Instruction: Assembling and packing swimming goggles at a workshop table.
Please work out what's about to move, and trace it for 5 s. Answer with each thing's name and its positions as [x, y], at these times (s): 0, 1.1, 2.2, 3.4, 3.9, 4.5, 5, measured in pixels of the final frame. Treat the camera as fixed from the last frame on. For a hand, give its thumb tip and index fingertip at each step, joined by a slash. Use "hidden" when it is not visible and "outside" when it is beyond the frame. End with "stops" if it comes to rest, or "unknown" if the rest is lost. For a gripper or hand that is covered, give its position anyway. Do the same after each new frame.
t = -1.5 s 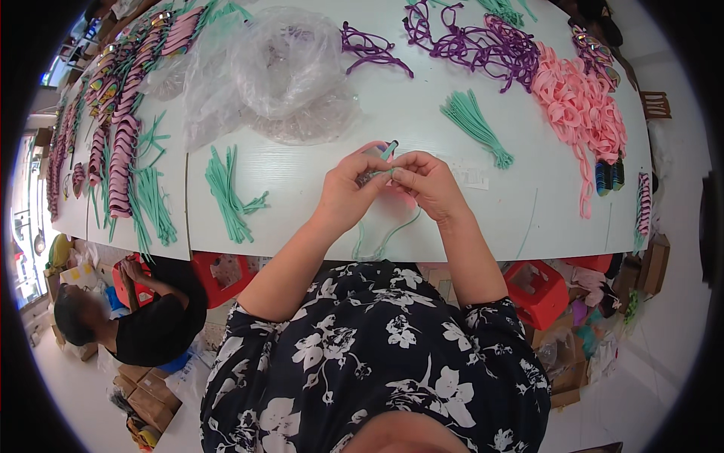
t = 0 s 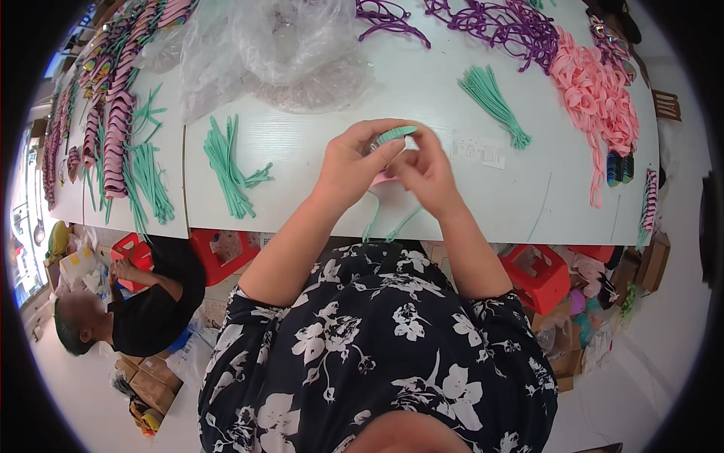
pink and purple goggles with green strap: [387, 149] [382, 141] [384, 135] [384, 145] [401, 203] [396, 174] [420, 214]
pink and purple goggles with green strap: [385, 179] [385, 179] [385, 179] [385, 179] [385, 179] [407, 165] [433, 208]
left hand: [394, 143]/[397, 124] [387, 141]/[384, 130] [389, 135]/[389, 123] [361, 162]/[352, 145] [384, 218]/[372, 204] [377, 187]/[386, 145] [402, 213]/[410, 186]
right hand: [402, 148]/[396, 138] [395, 131]/[396, 141] [388, 120]/[396, 129] [423, 149]/[417, 143] [441, 210]/[436, 205] [421, 186]/[425, 182] [445, 232]/[451, 229]

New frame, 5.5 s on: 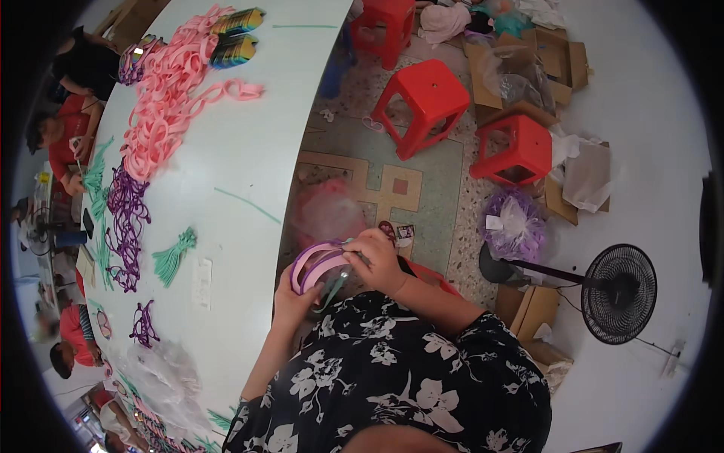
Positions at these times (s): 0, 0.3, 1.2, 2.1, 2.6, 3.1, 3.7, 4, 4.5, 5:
pink and purple goggles with green strap: [324, 268] [385, 226] [433, 144] [436, 158] [437, 151] [429, 94] [382, 67] [356, 23] outside outside
pink and purple goggles with green strap: [313, 258] [385, 206] [437, 128] [438, 153] [438, 134] [431, 76] [377, 43] outside outside outside
pink foam gasket ring: [371, 122] [371, 122] [371, 122] [368, 128] [371, 131] [379, 138] hidden hidden hidden hidden
left hand: [320, 284]/[299, 264] [374, 243]/[364, 217] [379, 116]/[375, 118] [374, 136]/[372, 136] [359, 179]/[354, 181] [366, 142]/[360, 145] [232, 95]/[206, 105] [292, 68]/[279, 64] [288, 68]/[280, 65] [341, 8]/[337, 10]
right hand: [349, 256]/[348, 248] [410, 221]/[412, 196] [437, 147]/[438, 140] [436, 162]/[434, 154] [441, 152]/[442, 151] [436, 95]/[431, 90] [392, 67]/[383, 57] [365, 24]/[361, 14] outside outside

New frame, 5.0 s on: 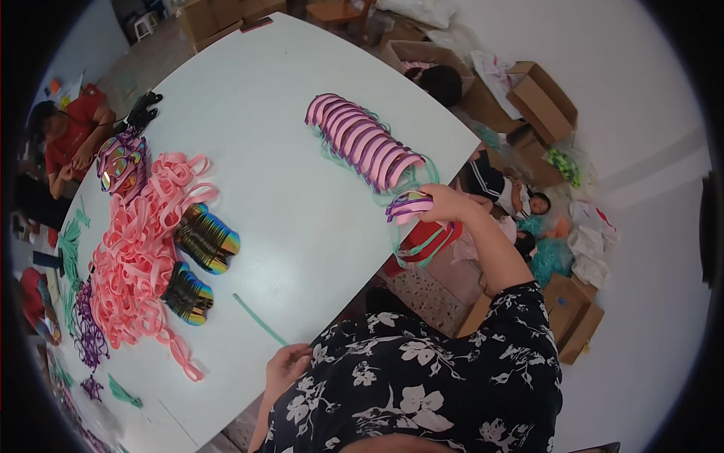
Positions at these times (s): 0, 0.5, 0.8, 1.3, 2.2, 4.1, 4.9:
pink and purple goggles with green strap: [408, 211] [401, 188] [404, 189] [396, 188] [334, 200] hidden hidden
pink and purple goggles with green strap: [411, 200] [398, 177] [401, 181] [391, 181] [336, 192] hidden hidden
row of nested pink goggles: [362, 142] [362, 142] [362, 142] [362, 142] [349, 156] [512, 231] [548, 231]
left hand: [305, 357]/[304, 347] [414, 200]/[420, 203] [404, 182]/[414, 181] [384, 175]/[399, 176] [351, 182]/[350, 196] [515, 239]/[493, 230] [556, 240]/[537, 231]
right hand: [422, 216]/[419, 196] [408, 189]/[406, 167] [413, 188]/[409, 166] [392, 145]/[381, 137] [355, 115]/[363, 112] [534, 240]/[525, 225] [566, 242]/[558, 231]

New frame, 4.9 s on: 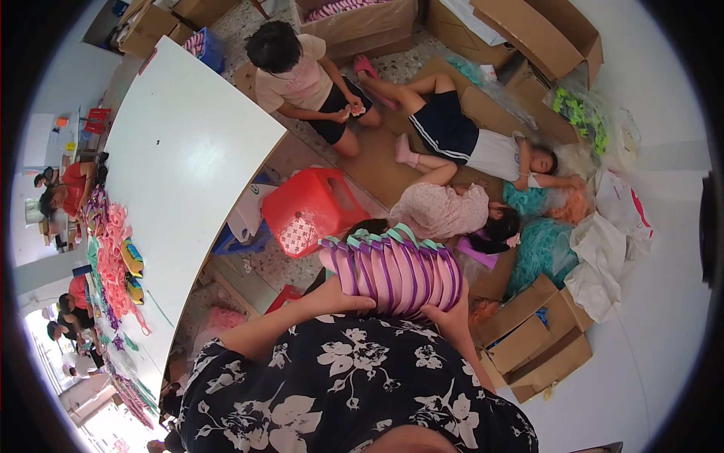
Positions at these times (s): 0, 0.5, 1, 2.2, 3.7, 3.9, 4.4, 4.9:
row of nested pink goggles: [396, 275] [405, 215] [359, 100] [330, 58] [330, 62] [330, 64] [320, 59] [304, 50]
left hand: [372, 307]/[373, 271] [382, 254]/[385, 205] [344, 125]/[350, 110] [315, 83]/[325, 74] [317, 84]/[327, 75] [316, 87]/[326, 77] [308, 85]/[317, 71] [298, 74]/[303, 67]
right hand: [423, 308]/[449, 269] [437, 256]/[468, 217] [397, 132]/[432, 111] [363, 76]/[399, 63] [366, 83]/[404, 65] [363, 83]/[403, 70] [355, 75]/[395, 60] [343, 61]/[375, 43]

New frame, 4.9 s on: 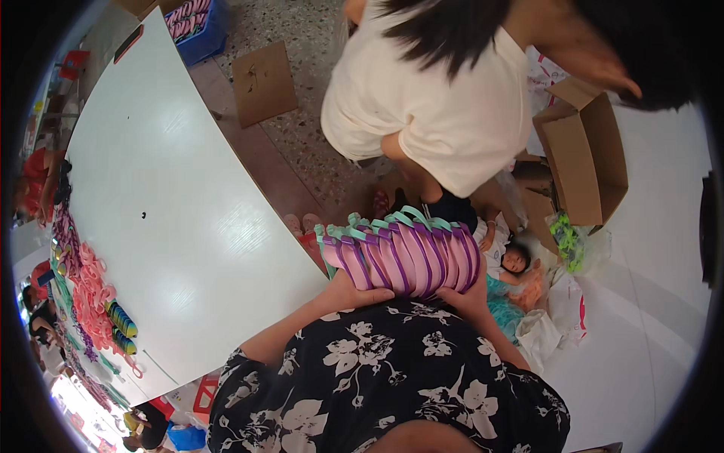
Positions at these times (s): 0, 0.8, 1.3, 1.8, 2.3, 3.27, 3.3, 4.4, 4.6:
row of nested pink goggles: [403, 257] [369, 194] [387, 84] [406, 34] [399, 39] [372, 53] [372, 53] [373, 61] [374, 65]
left hand: [391, 297]/[384, 252] [370, 235]/[351, 212] [380, 105]/[370, 102] [397, 39]/[393, 44] [389, 42]/[389, 47] [370, 50]/[362, 56] [371, 50]/[363, 56] [366, 58]/[347, 66] [363, 59]/[355, 67]
right hand: [438, 293]/[466, 244] [410, 204]/[412, 162] [425, 91]/[432, 71] [435, 42]/[453, 38] [418, 45]/[437, 40] [392, 52]/[396, 64] [393, 52]/[398, 64] [391, 66]/[407, 69] [394, 76]/[410, 73]

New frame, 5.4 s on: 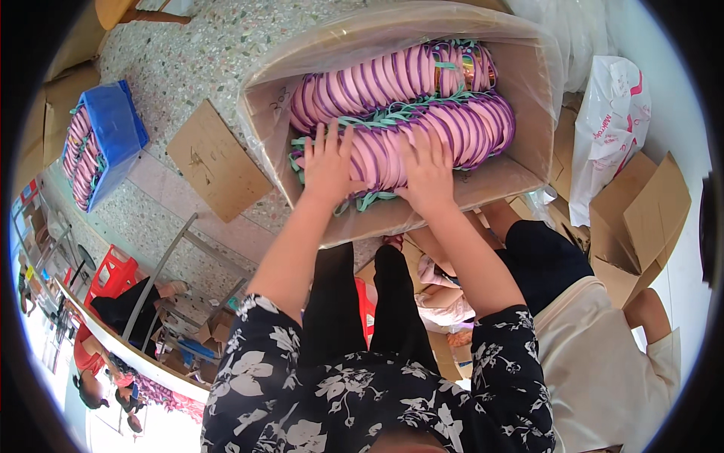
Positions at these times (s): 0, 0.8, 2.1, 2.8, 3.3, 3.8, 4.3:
left hand: [362, 179]/[346, 126] [387, 186]/[373, 125] [385, 188]/[380, 134] [331, 176]/[327, 148] [283, 299]/[257, 284] [260, 378]/[237, 385] [277, 385]/[256, 391]
right hand: [402, 184]/[405, 140] [417, 139]/[444, 104] [461, 124]/[501, 130] [395, 179]/[419, 128] [406, 238]/[420, 212] [409, 267]/[416, 255] [413, 270]/[419, 256]

